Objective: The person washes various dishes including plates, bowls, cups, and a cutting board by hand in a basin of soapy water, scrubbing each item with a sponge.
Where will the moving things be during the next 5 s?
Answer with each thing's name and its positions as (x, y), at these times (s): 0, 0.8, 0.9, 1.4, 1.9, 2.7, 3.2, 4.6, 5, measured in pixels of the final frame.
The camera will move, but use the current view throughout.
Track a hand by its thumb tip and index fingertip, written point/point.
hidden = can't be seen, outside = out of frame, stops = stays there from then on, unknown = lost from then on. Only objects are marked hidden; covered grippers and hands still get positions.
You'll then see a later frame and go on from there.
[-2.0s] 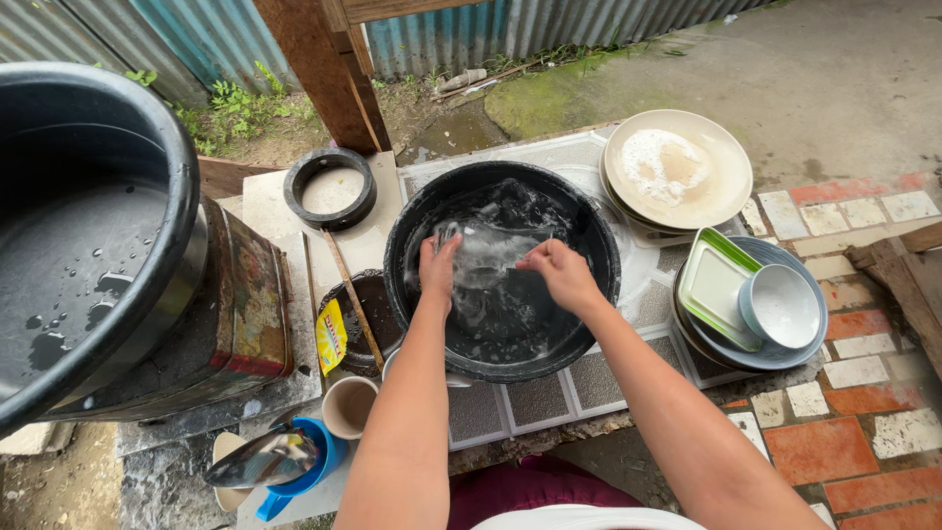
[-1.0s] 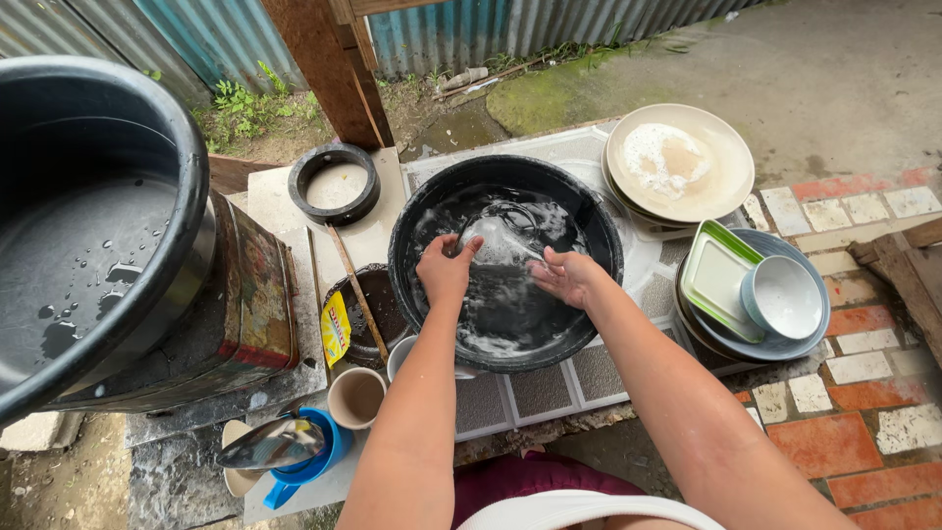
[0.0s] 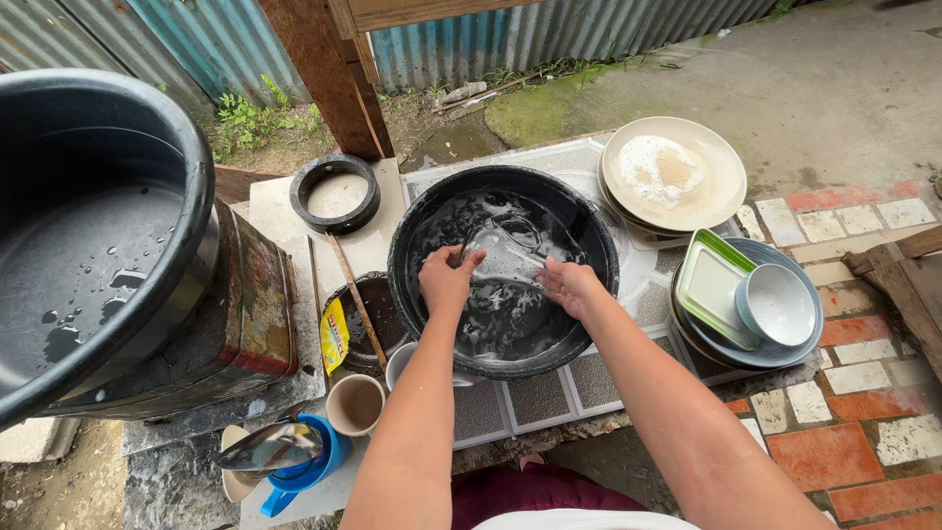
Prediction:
clear glass pitcher: (508, 258) (507, 264) (506, 262) (501, 273) (474, 270) (487, 287) (488, 276) (473, 281) (492, 244)
left hand: (484, 255)/(460, 253) (493, 262)/(463, 245) (489, 255)/(459, 244) (473, 244)/(503, 261) (478, 290)/(428, 233) (473, 265)/(430, 263) (453, 246)/(432, 260) (464, 259)/(428, 243) (486, 247)/(418, 200)
right hand: (547, 260)/(543, 265) (533, 264)/(545, 249) (529, 281)/(542, 244) (533, 259)/(537, 239) (524, 256)/(527, 264) (514, 266)/(514, 273) (517, 255)/(522, 262) (520, 252)/(519, 268) (540, 238)/(514, 245)

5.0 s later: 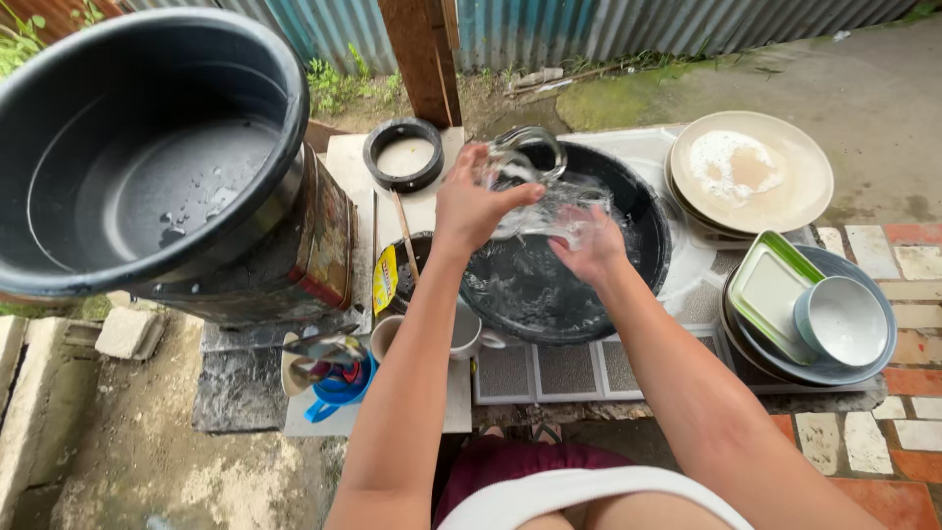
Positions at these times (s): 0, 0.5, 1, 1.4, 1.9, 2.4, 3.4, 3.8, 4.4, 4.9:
clear glass pitcher: (548, 203) (553, 206) (557, 251) (549, 254) (528, 223) (534, 211) (529, 223) (555, 247) (567, 213) (536, 221)
left hand: (541, 196)/(484, 147) (557, 249)/(546, 178) (550, 273)/(519, 225) (524, 229)/(478, 232) (488, 229)/(508, 241) (496, 197)/(487, 192) (538, 241)/(501, 186) (542, 236)/(503, 221) (503, 202)/(563, 215) (485, 183)/(493, 177)
right hand: (597, 208)/(568, 212) (591, 214)/(565, 231) (607, 219)/(603, 238) (588, 235)/(583, 229) (535, 203)/(539, 204) (578, 237)/(576, 224) (569, 226)/(570, 233) (591, 231)/(599, 236) (571, 240)/(578, 236) (561, 275)/(563, 255)

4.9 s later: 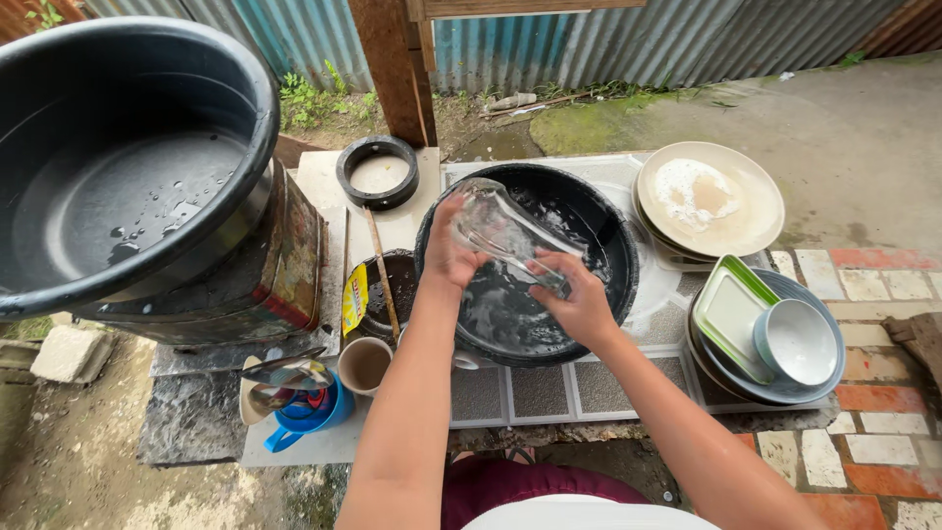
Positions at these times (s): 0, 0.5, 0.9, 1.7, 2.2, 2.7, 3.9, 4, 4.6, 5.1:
clear glass pitcher: (508, 236) (518, 200) (518, 222) (602, 233) (639, 253) (485, 249) (685, 328) (677, 328) (666, 301) (671, 300)
left hand: (457, 197)/(465, 191) (537, 238)/(491, 160) (499, 244)/(448, 195) (511, 302)/(508, 289) (517, 297)/(510, 284) (441, 300)/(421, 277) (516, 315)/(514, 307) (516, 315)/(514, 307) (513, 314)/(510, 312) (525, 320)/(517, 303)
right hand: (531, 290)/(534, 270) (565, 232)/(554, 235) (563, 227)/(567, 225) (624, 242)/(636, 242) (672, 257)/(685, 256) (526, 232)/(532, 232) (697, 319)/(714, 320) (681, 324)/(698, 326) (657, 305)/(671, 308) (748, 323)/(792, 305)

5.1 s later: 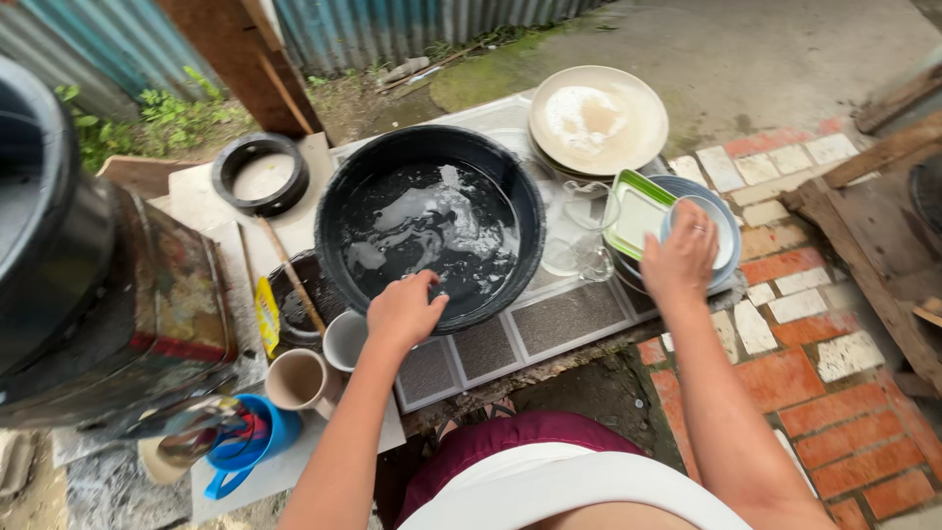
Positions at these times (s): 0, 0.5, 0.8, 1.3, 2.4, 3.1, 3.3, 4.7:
small blue and white bowl: (695, 233) (685, 168) (468, 206) (419, 230) (432, 225) (426, 222) (427, 224) (551, 300)
left hand: (444, 295)/(434, 281) (440, 283)/(430, 266) (403, 232)/(404, 235) (409, 234)/(396, 242) (412, 227)/(418, 229) (424, 225)/(404, 214) (429, 213)/(404, 189) (475, 289)/(468, 270)
right hand: (649, 234)/(680, 206) (660, 207)/(663, 201) (492, 249)/(478, 236) (442, 282)/(427, 265) (450, 217)/(445, 214) (436, 234)/(434, 226) (452, 210)/(444, 210) (570, 339)/(558, 330)

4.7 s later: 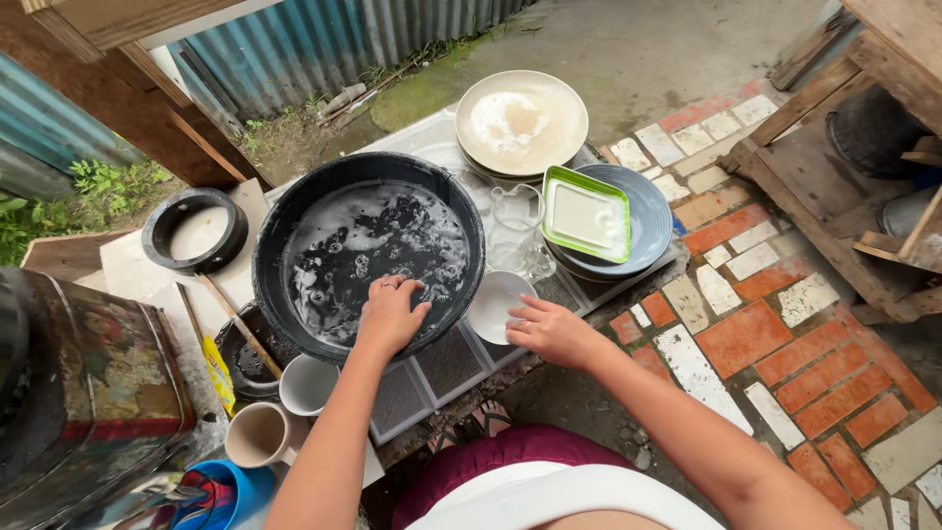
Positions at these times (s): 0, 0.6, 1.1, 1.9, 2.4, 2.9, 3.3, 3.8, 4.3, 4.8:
green-rimmed rectangular tray: (586, 215) (582, 207) (574, 154) (371, 269) (362, 265) (362, 252) (416, 252) (381, 254) (387, 285) (375, 247)
left hand: (427, 308)/(418, 290) (427, 308)/(420, 291) (423, 298)/(417, 284) (326, 283)/(333, 275) (317, 269)/(327, 263) (323, 272)/(331, 265) (339, 270)/(353, 268) (332, 261)/(336, 255) (361, 289)/(311, 297) (315, 257)/(318, 258)
right hand: (526, 341)/(512, 334) (579, 249)/(578, 234) (584, 200)/(581, 196) (382, 263)/(379, 238) (366, 273)/(363, 264) (376, 284)/(376, 279) (368, 286)/(342, 257) (387, 260)/(382, 254) (389, 246)/(411, 249) (371, 230)/(394, 232)

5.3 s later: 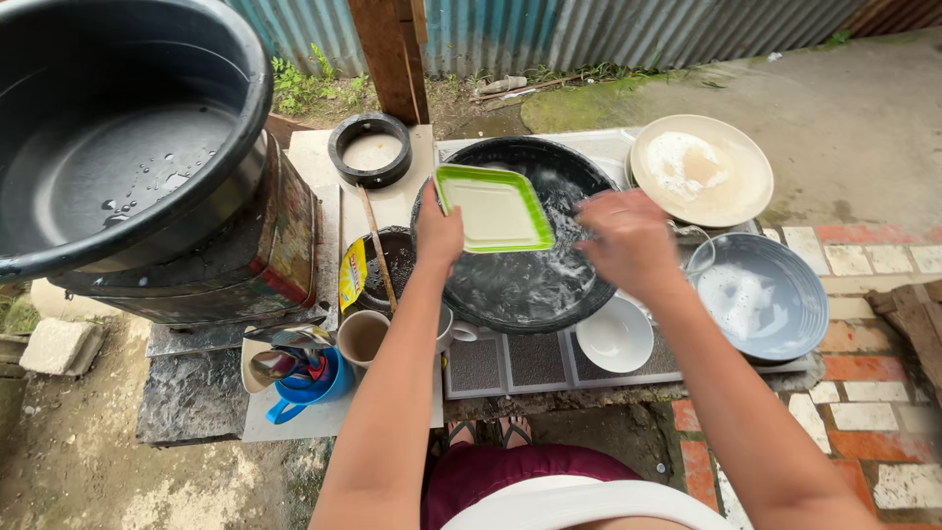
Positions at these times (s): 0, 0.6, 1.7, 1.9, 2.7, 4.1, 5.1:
clear glass pitcher: (686, 256) (659, 255) (686, 222) stops
small blue and white bowl: (614, 334) (614, 334) (614, 334) (615, 328) (634, 327) stops
green-rimmed rectangular tray: (493, 209) (497, 218) (698, 276) (777, 358) (630, 344) stops
large blue plate: (755, 296) (755, 296) (755, 296) (755, 296) (755, 296) (766, 293) (819, 118)
left hand: (455, 211)/(434, 177) (469, 214)/(450, 171) (634, 257)/(627, 246) (618, 367)/(630, 347) (617, 365)/(622, 366) outside (645, 275)/(642, 268)
right hand: (582, 249)/(581, 220) (648, 242)/(680, 206) (753, 292)/(746, 276) (837, 369)/(825, 348) (664, 345)/(668, 333) (830, 322)/(855, 317) (863, 166)/outside

